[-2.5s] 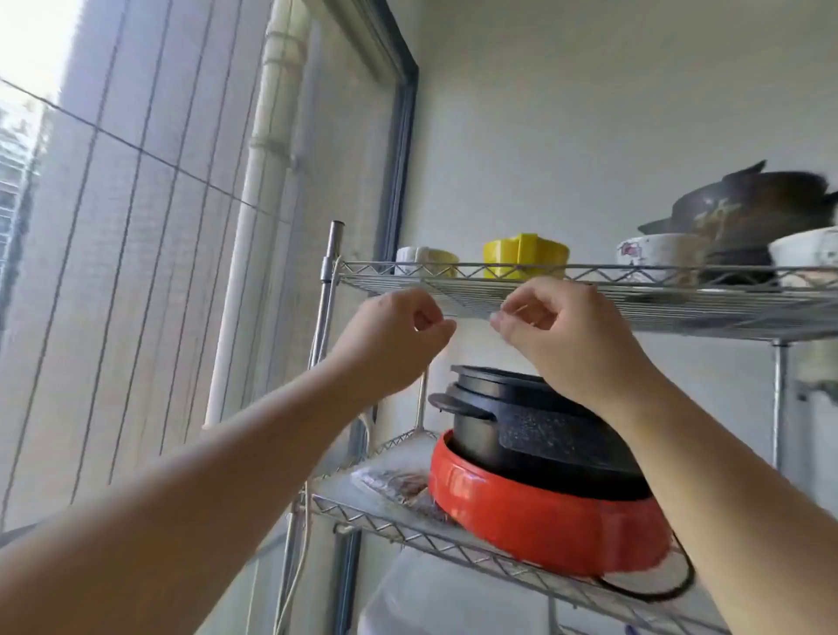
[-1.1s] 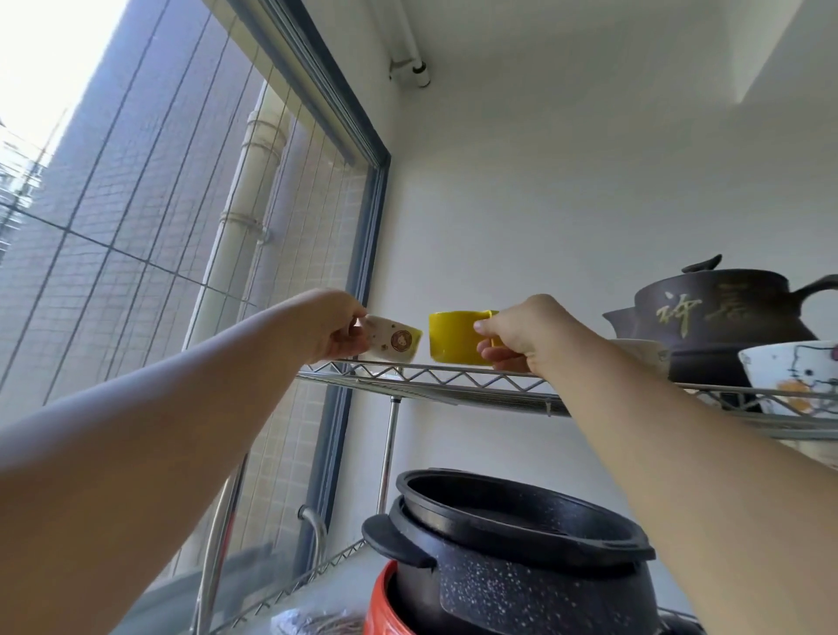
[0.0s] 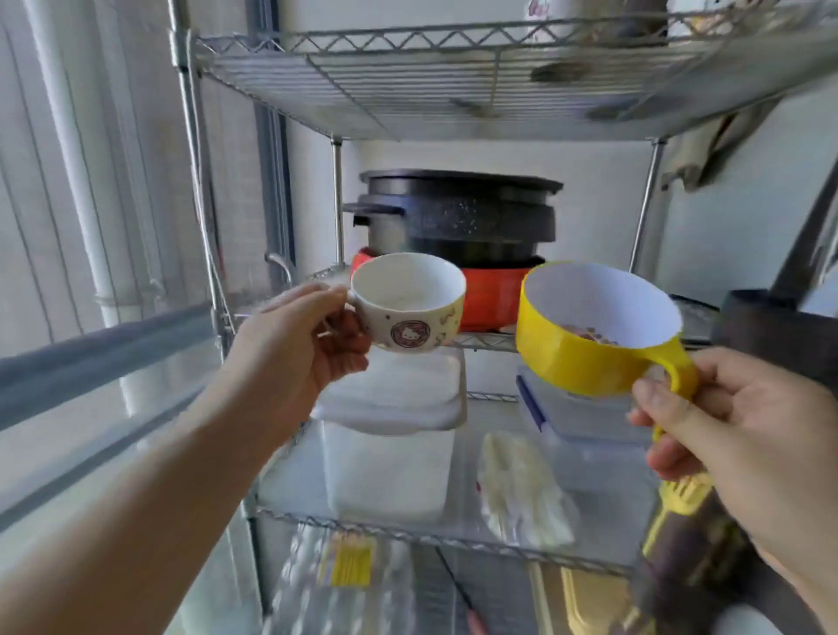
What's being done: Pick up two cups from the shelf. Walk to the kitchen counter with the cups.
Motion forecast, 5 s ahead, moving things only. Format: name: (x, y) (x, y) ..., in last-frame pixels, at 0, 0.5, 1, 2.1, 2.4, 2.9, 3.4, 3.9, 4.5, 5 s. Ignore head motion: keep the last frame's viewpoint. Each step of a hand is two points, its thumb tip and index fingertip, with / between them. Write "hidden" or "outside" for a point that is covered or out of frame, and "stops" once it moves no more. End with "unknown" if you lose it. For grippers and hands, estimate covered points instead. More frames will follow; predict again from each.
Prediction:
small white mug with round emblem: (407, 302) outside outside hidden hidden hidden hidden hidden hidden hidden
yellow cartoon mug: (598, 327) outside outside hidden hidden hidden hidden hidden hidden hidden
left hand: (342, 290)/(352, 303) (466, 626)/outside outside unknown
right hand: (653, 397)/(636, 389) outside unknown

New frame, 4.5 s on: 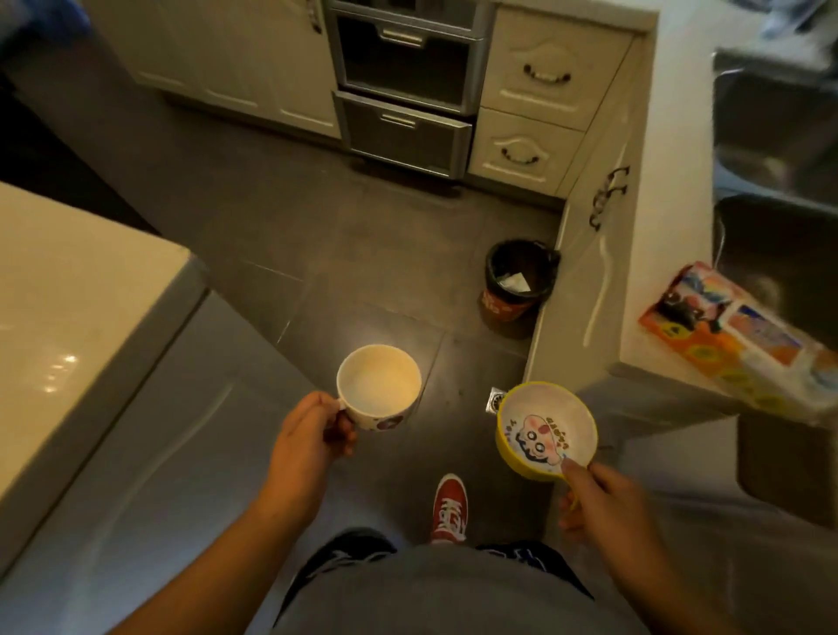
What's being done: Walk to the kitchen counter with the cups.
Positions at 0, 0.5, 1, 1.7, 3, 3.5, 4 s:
small white mug with round emblem: (378, 386) (336, 262) (381, 121) (292, 67) outside outside outside
yellow cartoon mug: (546, 431) (453, 230) (495, 145) (366, 20) outside outside outside
left hand: (333, 406)/(347, 421) (303, 273)/(316, 274) (356, 123)/(363, 118) (274, 75)/(285, 66) outside outside outside
right hand: (562, 461)/(556, 488) (468, 245)/(468, 264) (506, 155)/(506, 173) (381, 24)/(391, 36) outside outside outside

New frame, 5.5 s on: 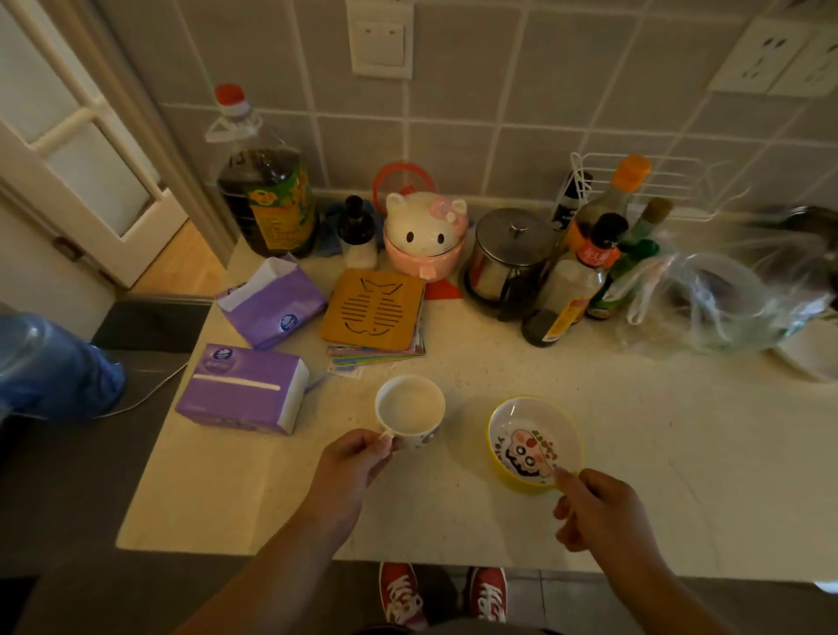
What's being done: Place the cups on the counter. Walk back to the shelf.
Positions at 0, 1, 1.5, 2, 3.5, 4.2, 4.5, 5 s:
yellow cartoon mug: (534, 443) (528, 408) (520, 398) (520, 406) (605, 517) hidden hidden hidden
left hand: (390, 438)/(395, 447) (407, 482)/(360, 429) (409, 481)/(360, 427) (408, 482)/(361, 430) outside outside outside outside
right hand: (554, 470)/(558, 510) (545, 432)/(541, 459) (534, 423)/(528, 448) (533, 432)/(527, 463) outside outside outside outside

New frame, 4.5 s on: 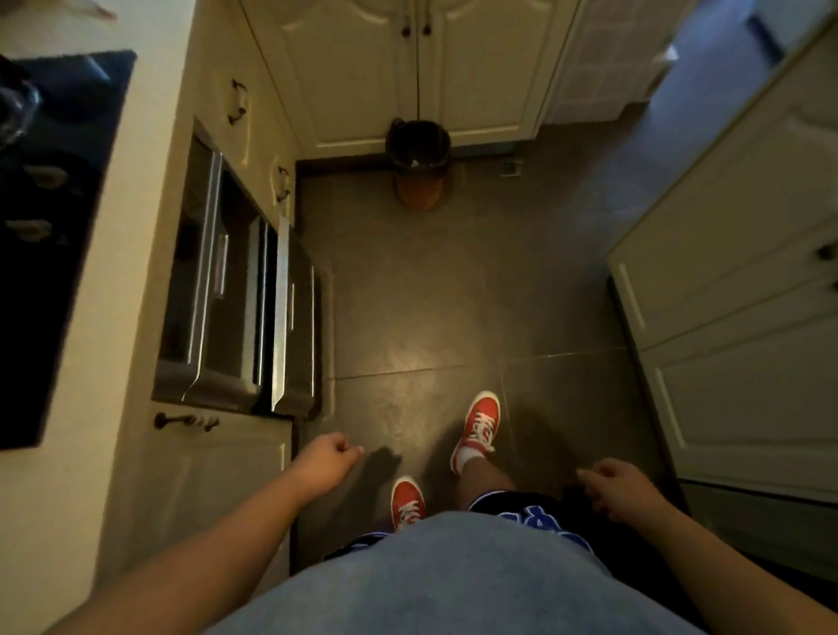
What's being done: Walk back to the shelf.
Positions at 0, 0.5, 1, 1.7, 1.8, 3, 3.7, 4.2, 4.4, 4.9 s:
left hand: (361, 450)/(355, 463) (427, 305)/(427, 311) (395, 206)/(392, 215) (536, 64)/(536, 64) (536, 53)/(533, 57) outside outside outside outside outside
right hand: (577, 475)/(585, 489) (609, 335)/(618, 346) (577, 190)/(583, 198) (651, 147)/(649, 155) (661, 122)/(659, 128) (796, 61)/(797, 63) outside outside outside outside

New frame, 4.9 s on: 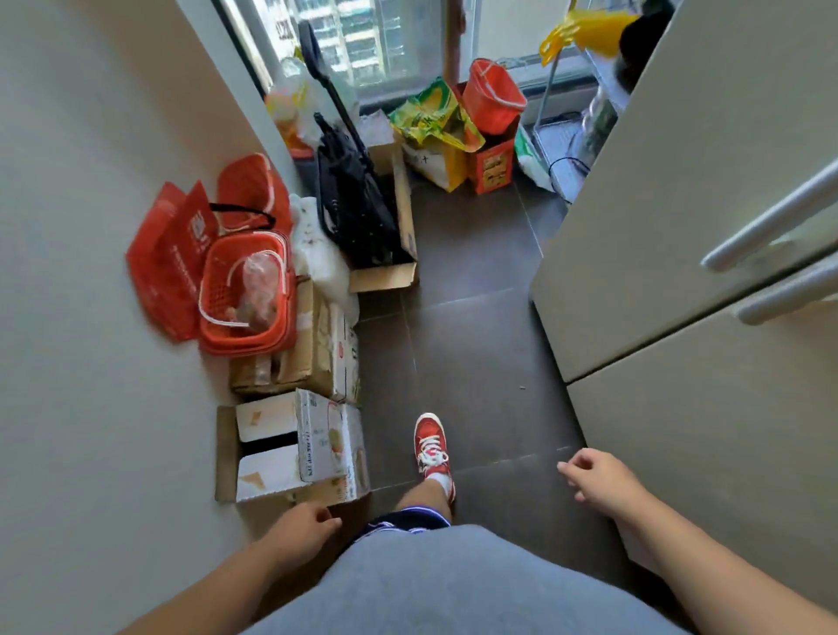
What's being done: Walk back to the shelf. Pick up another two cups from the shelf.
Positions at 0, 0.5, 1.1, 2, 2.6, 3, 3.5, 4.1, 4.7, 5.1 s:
left hand: (340, 521)/(334, 532) (375, 313)/(371, 321) (472, 120)/(469, 130) outside outside unknown
right hand: (558, 467)/(571, 484) (591, 376)/(602, 385) (559, 150)/(563, 154) outside outside unknown

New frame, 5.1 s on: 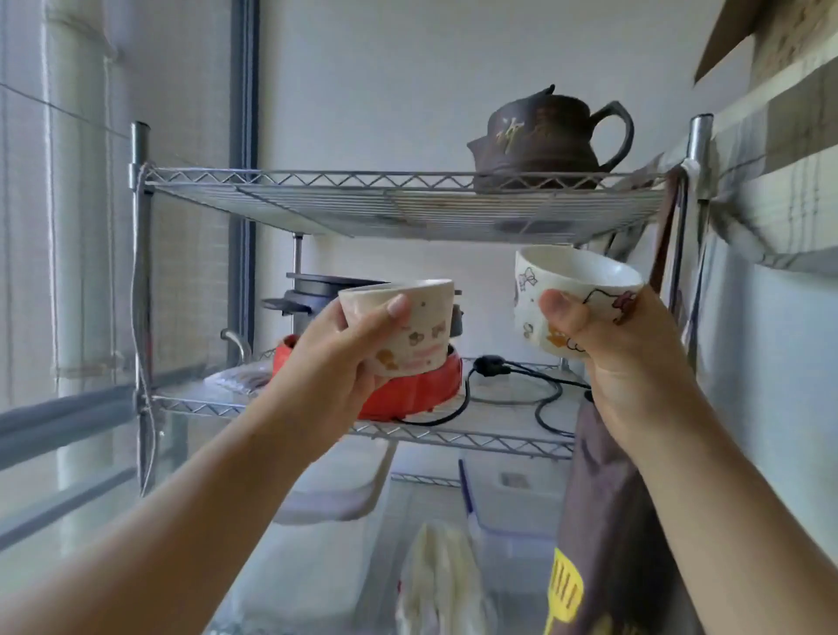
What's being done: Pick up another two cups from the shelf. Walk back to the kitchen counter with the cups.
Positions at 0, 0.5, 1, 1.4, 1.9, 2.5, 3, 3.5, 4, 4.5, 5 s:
white cup with pink pattern: (399, 327) (422, 609) outside hidden hidden hidden hidden hidden hidden hidden hidden
white Hello Kitty cup: (574, 301) outside outside hidden hidden hidden hidden hidden hidden hidden hidden
left hand: (413, 306)/(427, 296) outside/(429, 552) outside unknown
right hand: (551, 301)/(549, 263) outside/(598, 609) outside unknown

